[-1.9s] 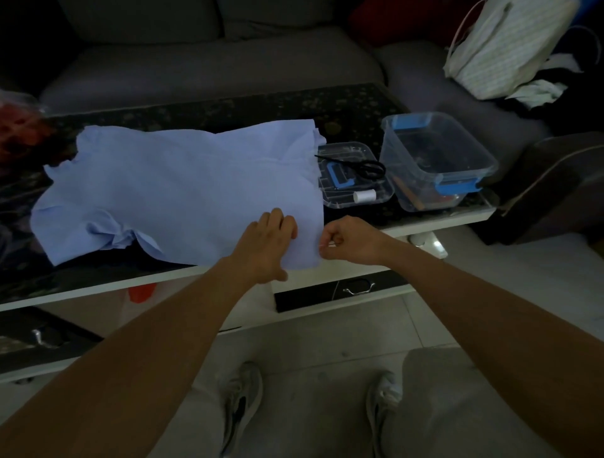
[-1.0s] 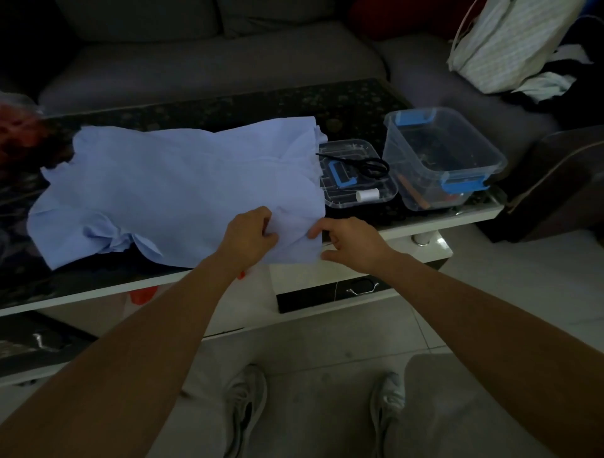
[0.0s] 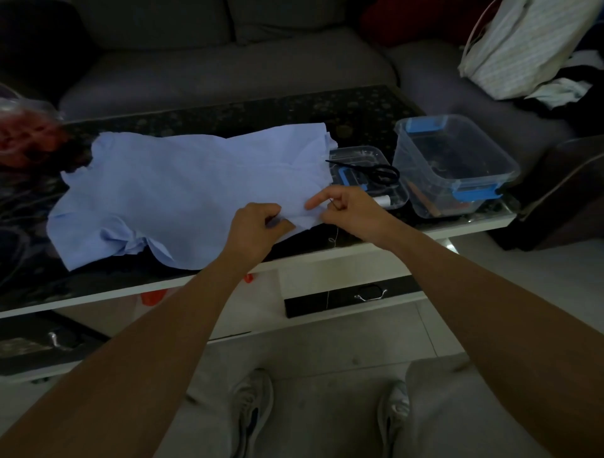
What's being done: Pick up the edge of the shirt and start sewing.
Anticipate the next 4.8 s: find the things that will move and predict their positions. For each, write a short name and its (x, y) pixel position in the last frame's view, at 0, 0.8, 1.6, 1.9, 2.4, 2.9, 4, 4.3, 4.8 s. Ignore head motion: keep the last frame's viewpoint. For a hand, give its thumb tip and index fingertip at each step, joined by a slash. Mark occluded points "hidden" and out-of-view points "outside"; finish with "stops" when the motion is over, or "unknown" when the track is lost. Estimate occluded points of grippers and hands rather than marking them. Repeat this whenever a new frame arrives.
needle with white thread: (333, 204) (335, 198) (327, 192) (328, 193) (327, 193) (326, 191) (311, 193) (301, 197) (297, 197)
left hand: (290, 219)/(266, 227) (303, 201)/(294, 213) (286, 194)/(289, 201) (294, 197)/(293, 205) (295, 193)/(295, 194) (299, 195)/(299, 190) (292, 187)/(294, 187) (287, 185)/(288, 186) (284, 186)/(284, 186)
right hand: (326, 215)/(315, 210) (308, 203)/(313, 208) (304, 196)/(303, 195) (303, 198)/(304, 198) (303, 196)/(301, 197) (304, 197)/(306, 198) (316, 189)/(307, 189) (310, 197)/(302, 200) (311, 209)/(296, 193)

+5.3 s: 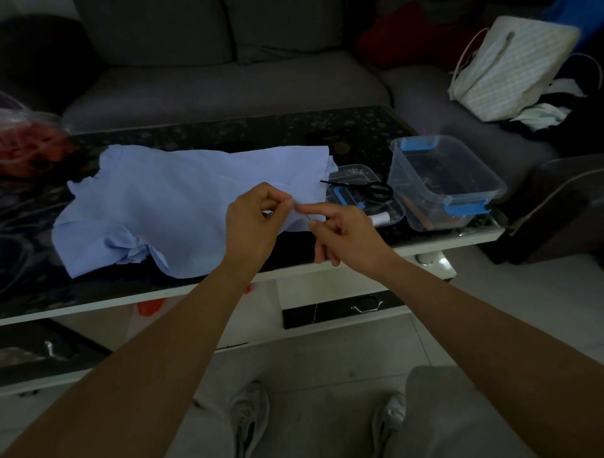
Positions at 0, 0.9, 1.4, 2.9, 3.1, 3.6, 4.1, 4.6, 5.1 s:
needle with white thread: (298, 210) (296, 208) (299, 199) (329, 202) (378, 180) (330, 209) (370, 176) (379, 181) (358, 183)
left hand: (289, 197)/(287, 201) (289, 200)/(285, 199) (292, 194)/(293, 192) (298, 212)/(303, 214) (296, 211)/(301, 213) (302, 214)/(308, 215) stops
right hand: (313, 222)/(297, 206) (310, 216)/(296, 212) (302, 204)/(305, 213) (314, 220)/(317, 225) (381, 179)/(376, 185) (320, 215)/(316, 218) (365, 184)/(358, 175) (371, 188)/(366, 197) (348, 190)/(350, 201)

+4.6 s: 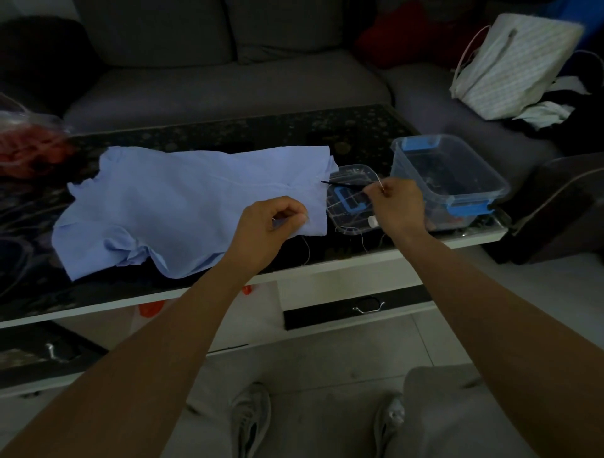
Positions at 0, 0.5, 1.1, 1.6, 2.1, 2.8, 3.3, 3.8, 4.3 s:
needle with white thread: (379, 181) (359, 184) (335, 196) (334, 198) (326, 212) (323, 203) (321, 215) (316, 217) (311, 221)
right hand: (371, 188)/(367, 197) (348, 191)/(351, 202) (325, 206)/(331, 218) (321, 205)/(319, 201) (313, 219)/(317, 221) (330, 208)/(324, 208) (328, 215)/(323, 216) (326, 216)/(321, 217) (312, 219)/(326, 224)

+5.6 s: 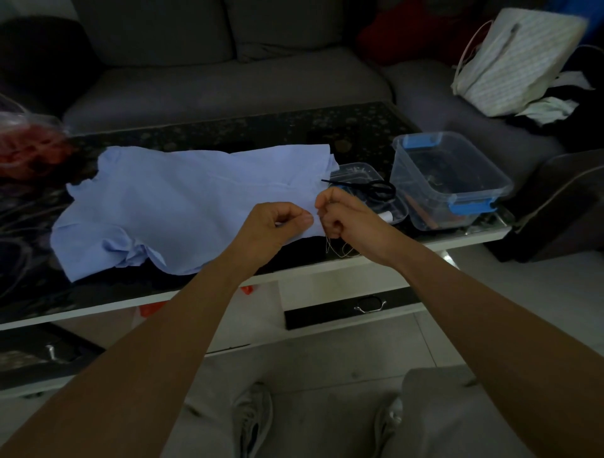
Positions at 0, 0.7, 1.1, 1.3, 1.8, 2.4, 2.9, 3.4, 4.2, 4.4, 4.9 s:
needle with white thread: (316, 211) (313, 210) (307, 213) (318, 191) (343, 188) (361, 185) (328, 209) (351, 189) (328, 215) (338, 199) (366, 189)
left hand: (307, 217)/(313, 219) (305, 212)/(308, 213) (305, 210)/(308, 214) (297, 214)/(296, 223) (294, 212)/(296, 217) (295, 213)/(296, 218) stops
right hand: (326, 219)/(316, 211) (319, 214)/(319, 206) (307, 208)/(306, 208) (321, 179)/(316, 181) (340, 189)/(340, 187) (363, 180)/(362, 192) (312, 217)/(311, 214) (342, 193)/(338, 183) (313, 221)/(316, 222) (324, 203)/(328, 210) (348, 201)/(347, 192)

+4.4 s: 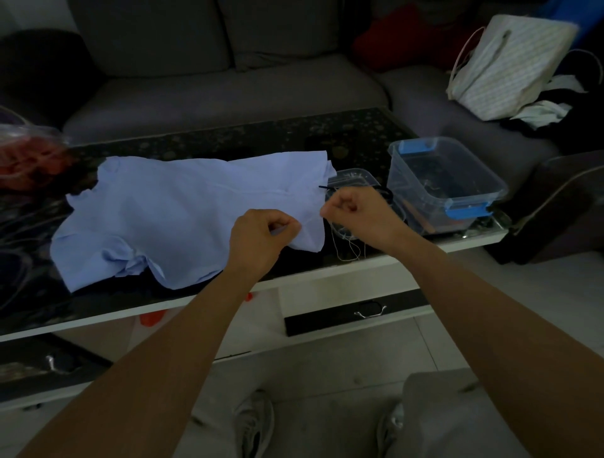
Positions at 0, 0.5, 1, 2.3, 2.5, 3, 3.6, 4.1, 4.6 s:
needle with white thread: (335, 206) (363, 195) (323, 216) (313, 222) (311, 222) (310, 221) (313, 223) (315, 227) (315, 228)
left hand: (296, 222)/(297, 227) (297, 221)/(298, 226) (304, 226)/(300, 222) (296, 212)/(301, 212) (296, 212)/(302, 211) (298, 212)/(303, 213) (299, 220)/(306, 221) (301, 219)/(300, 225) (300, 224)/(308, 225)
right hand: (321, 210)/(325, 217) (345, 207)/(344, 199) (308, 224)/(316, 230) (325, 223)/(313, 219) (324, 224)/(310, 220) (326, 222)/(310, 220) (325, 232)/(309, 217) (324, 230)/(314, 228) (327, 225)/(312, 226)

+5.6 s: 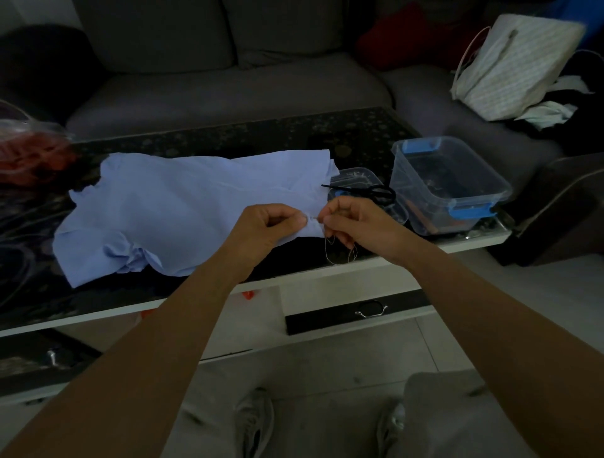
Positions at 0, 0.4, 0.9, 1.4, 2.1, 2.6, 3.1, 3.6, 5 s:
needle with white thread: (315, 219) (314, 217) (305, 219) (387, 182) (321, 215) (367, 186) (337, 206) (330, 201) (340, 202)
left hand: (303, 218)/(309, 218) (302, 217)/(310, 217) (307, 218)/(311, 220) (289, 213)/(292, 218) (301, 213)/(303, 215) (295, 212)/(295, 217) (301, 215)/(302, 218) (298, 214)/(298, 219) (295, 213)/(296, 220)
right hand: (324, 219)/(320, 222) (320, 218)/(313, 215) (306, 220)/(304, 219) (407, 158)/(401, 161) (310, 218)/(312, 219) (366, 193)/(365, 182) (328, 207)/(330, 212) (325, 205)/(320, 200) (328, 207)/(326, 192)

